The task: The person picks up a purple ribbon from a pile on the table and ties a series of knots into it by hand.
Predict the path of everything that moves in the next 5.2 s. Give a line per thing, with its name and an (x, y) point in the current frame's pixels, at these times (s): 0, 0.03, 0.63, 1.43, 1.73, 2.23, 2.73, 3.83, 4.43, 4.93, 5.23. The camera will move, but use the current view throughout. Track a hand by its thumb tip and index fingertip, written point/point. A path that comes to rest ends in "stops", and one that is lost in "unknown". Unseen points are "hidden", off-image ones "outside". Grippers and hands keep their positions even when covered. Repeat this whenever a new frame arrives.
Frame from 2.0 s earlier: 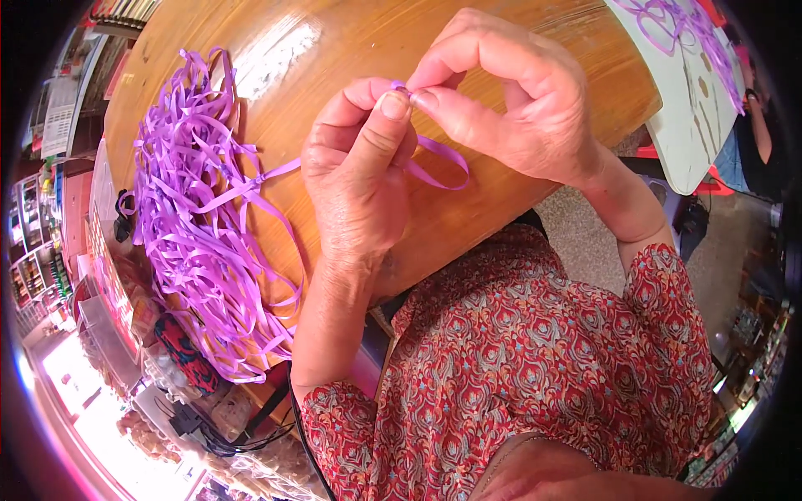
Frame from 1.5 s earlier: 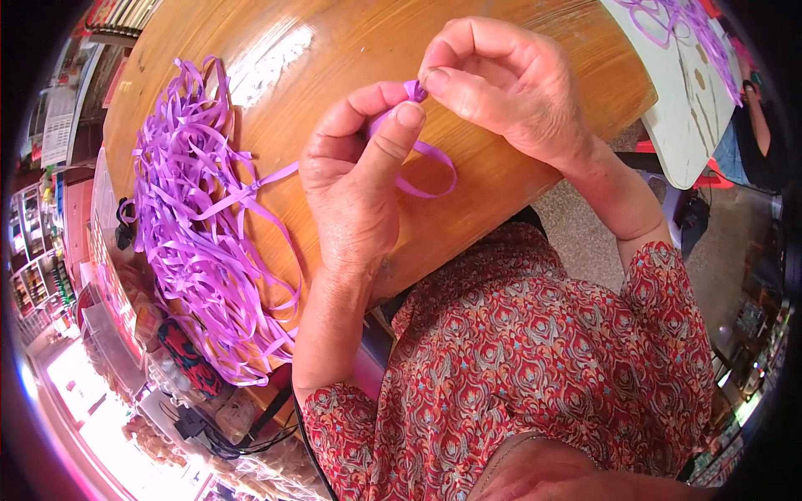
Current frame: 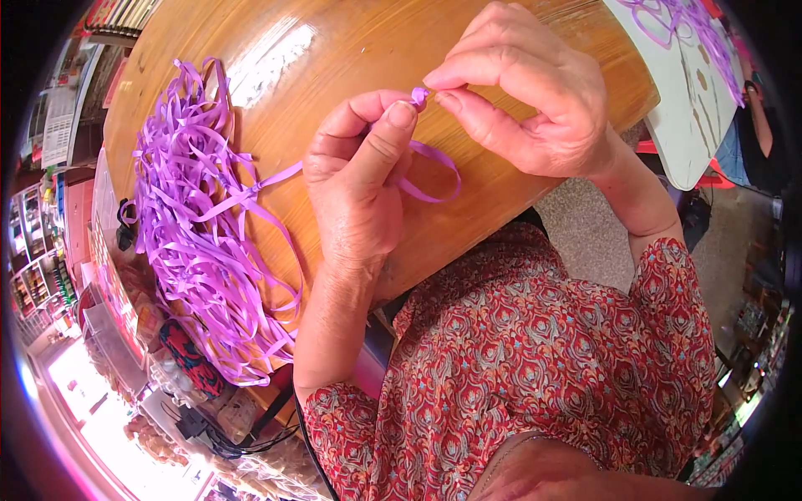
purple ribbon: (432, 153) (433, 153) (435, 154) (435, 153) (439, 154) (444, 160) (440, 152) (439, 149) (435, 148) (409, 131) (464, 150)
left hand: (396, 103)/(409, 94) (397, 104)/(410, 94) (409, 112)/(410, 102) (403, 110)/(405, 102) (423, 116)/(421, 112) (434, 134)/(429, 136) (421, 124)/(419, 124) (408, 117)/(407, 113) (410, 119)/(407, 114) (437, 125)/(429, 107) (422, 134)/(396, 84)
right hand: (468, 88)/(457, 63) (468, 88)/(459, 64) (478, 77)/(476, 71) (456, 61)/(439, 35) (453, 77)/(442, 72) (509, 115)/(494, 109) (493, 101)/(478, 83) (473, 91)/(461, 81) (478, 63)/(482, 51) (477, 95)/(455, 71) (561, 17)/outside

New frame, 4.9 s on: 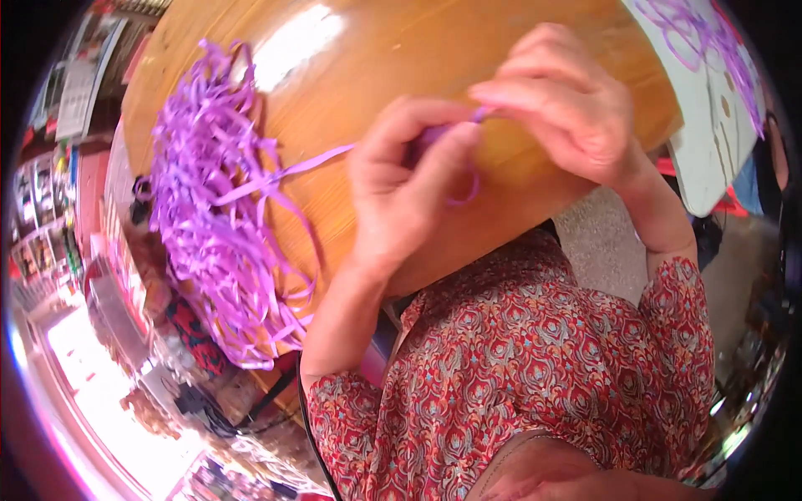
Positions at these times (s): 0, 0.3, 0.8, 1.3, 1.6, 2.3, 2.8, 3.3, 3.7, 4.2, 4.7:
purple ribbon: (439, 135) (489, 157) (411, 150) (513, 111) (363, 178) (430, 87) (408, 95) (383, 117) (423, 149) (439, 152) (417, 179)
left hand: (467, 131)/(461, 113) (451, 139)/(430, 88) (272, 185)/(267, 171) (296, 217)/(299, 199) (281, 231)/(282, 231) (174, 256)/(175, 251) (166, 273)/(169, 263) (142, 279)/(150, 257) (185, 230)/(194, 218) (274, 211)/(272, 192) (315, 211)/(322, 191)
right hand: (509, 106)/(490, 81) (597, 37)/(586, 18) (427, 129)/(383, 110) (338, 232)/(311, 215) (451, 173)/(441, 160) (670, 57)/(673, 49) (668, 51)/(665, 38) (678, 51)/(670, 32) (693, 47)/(683, 32) (684, 54)/(670, 23) (511, 152)/(502, 99)

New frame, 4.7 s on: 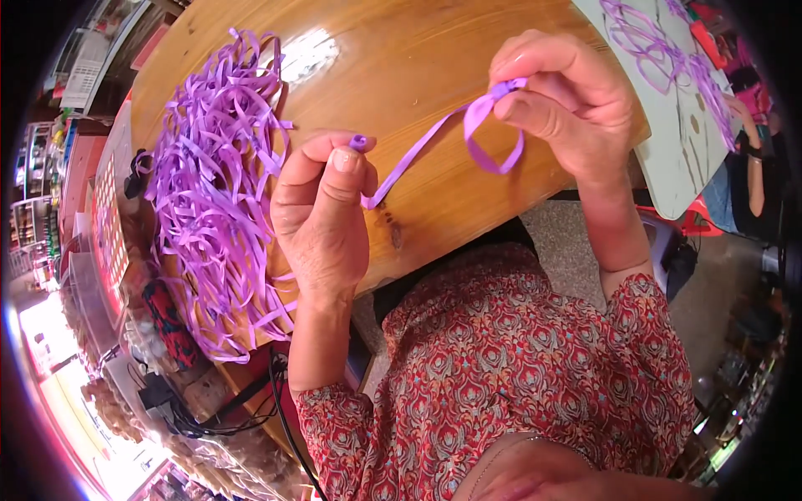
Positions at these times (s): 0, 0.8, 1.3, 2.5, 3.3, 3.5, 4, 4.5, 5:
purple ribbon: (439, 127) (443, 175) (428, 190) (418, 188) (427, 189) (425, 193) (425, 190) (428, 193) (438, 179)
left hand: (344, 155)/(351, 141) (374, 119)/(406, 121) (402, 149)/(404, 131) (397, 149)/(388, 127) (403, 156)/(411, 141) (411, 161)/(414, 151) (403, 161)/(415, 152) (403, 145)/(403, 113) (389, 129)/(397, 108)
right hand: (510, 107)/(505, 68) (429, 139)/(427, 104) (428, 152)/(415, 123) (434, 150)/(425, 121) (449, 143)/(436, 110) (444, 148)/(435, 124) (446, 150)/(440, 131) (440, 128)/(426, 92) (462, 160)/(464, 130)

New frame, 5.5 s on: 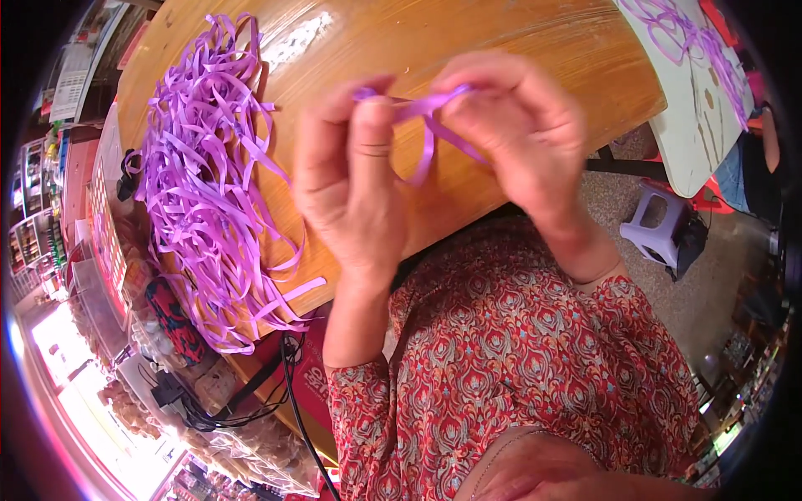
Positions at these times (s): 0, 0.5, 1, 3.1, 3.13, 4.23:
purple ribbon: (430, 132) (458, 179) (439, 221) (453, 212) stops
left hand: (365, 103)/(367, 80) (198, 156)/(245, 105) (396, 143)/(394, 116) (423, 130)/(414, 113) (423, 130)/(414, 113) (425, 127)/(424, 120)
right hand: (468, 104)/(455, 77) (665, 13)/outside (436, 123)/(402, 85) (451, 119)/(442, 98) (452, 119)/(443, 97) (450, 131)/(425, 79)

